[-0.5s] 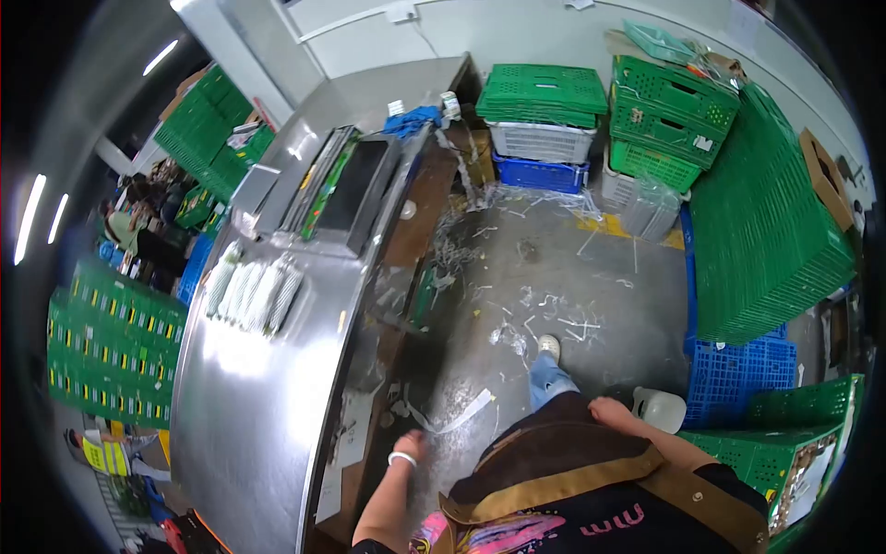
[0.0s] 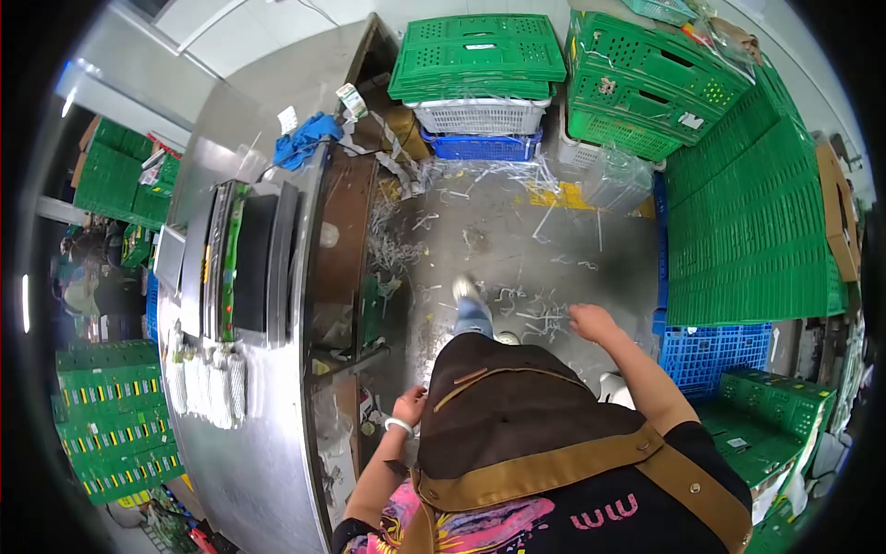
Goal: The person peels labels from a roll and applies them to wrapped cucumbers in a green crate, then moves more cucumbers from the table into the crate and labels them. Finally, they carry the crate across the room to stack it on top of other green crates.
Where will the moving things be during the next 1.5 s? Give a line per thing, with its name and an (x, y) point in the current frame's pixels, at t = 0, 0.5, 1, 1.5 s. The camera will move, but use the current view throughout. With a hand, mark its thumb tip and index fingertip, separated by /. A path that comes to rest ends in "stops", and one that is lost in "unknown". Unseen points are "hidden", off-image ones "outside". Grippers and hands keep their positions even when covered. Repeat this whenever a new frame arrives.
green folding plastic crate: (478, 53) (478, 53) (478, 44) (471, 30)
left hand: (425, 396)/(424, 390) (405, 224)/(404, 222) (418, 99)/(417, 102) (470, 42)/(471, 35)
right hand: (573, 324)/(574, 318) (537, 195)/(538, 196) (474, 35)/(473, 30) outside

